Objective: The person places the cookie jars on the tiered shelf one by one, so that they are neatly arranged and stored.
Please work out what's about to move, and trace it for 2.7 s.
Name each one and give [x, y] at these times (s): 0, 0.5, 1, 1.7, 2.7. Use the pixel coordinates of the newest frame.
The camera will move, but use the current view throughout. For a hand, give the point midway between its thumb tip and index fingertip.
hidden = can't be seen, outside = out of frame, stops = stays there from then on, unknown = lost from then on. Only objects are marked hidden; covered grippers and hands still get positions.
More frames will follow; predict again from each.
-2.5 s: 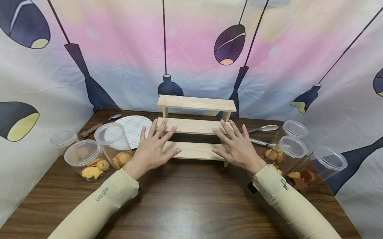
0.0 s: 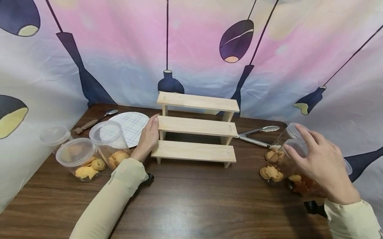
tall clear jar of flower-shaped cookies: [282, 163] [282, 163] [282, 163] [282, 163] [263, 120]
right hand: [287, 136] [283, 141] [282, 145] [283, 144] [263, 97]

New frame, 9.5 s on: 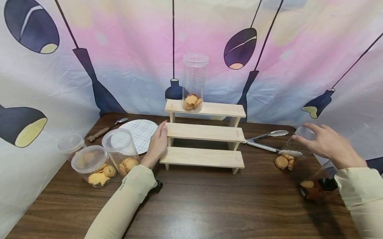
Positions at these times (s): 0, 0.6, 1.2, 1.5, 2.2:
tall clear jar of round cookies: [294, 149] [294, 146] [290, 115] [277, 103] [250, 89]
right hand: [296, 130] [296, 125] [291, 89] [279, 76] [249, 59]

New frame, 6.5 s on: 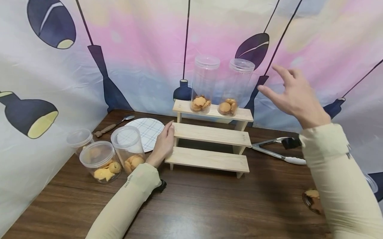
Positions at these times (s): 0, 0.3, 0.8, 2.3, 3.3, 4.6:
tall clear jar of dark brown cookies: [315, 199] [315, 199] [315, 199] [331, 192] [321, 172] [234, 115]
right hand: [264, 75] [291, 101] [336, 143] [340, 166] [322, 148] [225, 91]

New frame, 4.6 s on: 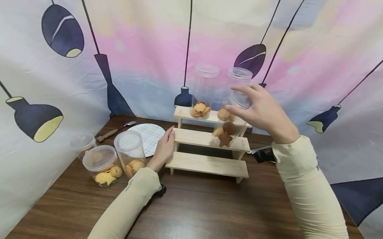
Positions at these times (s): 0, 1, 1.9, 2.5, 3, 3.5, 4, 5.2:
tall clear jar of dark brown cookies: [232, 119] [199, 119] stops
right hand: [224, 97] [186, 100] [186, 100] [187, 100] [188, 98] [198, 99] [241, 103] [243, 136]

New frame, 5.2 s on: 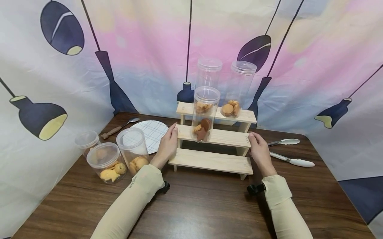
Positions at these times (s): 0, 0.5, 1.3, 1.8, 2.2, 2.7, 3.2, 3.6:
left hand: [171, 124] [172, 123] [176, 118] [152, 124] [138, 132] [139, 135] [139, 138] [139, 139]

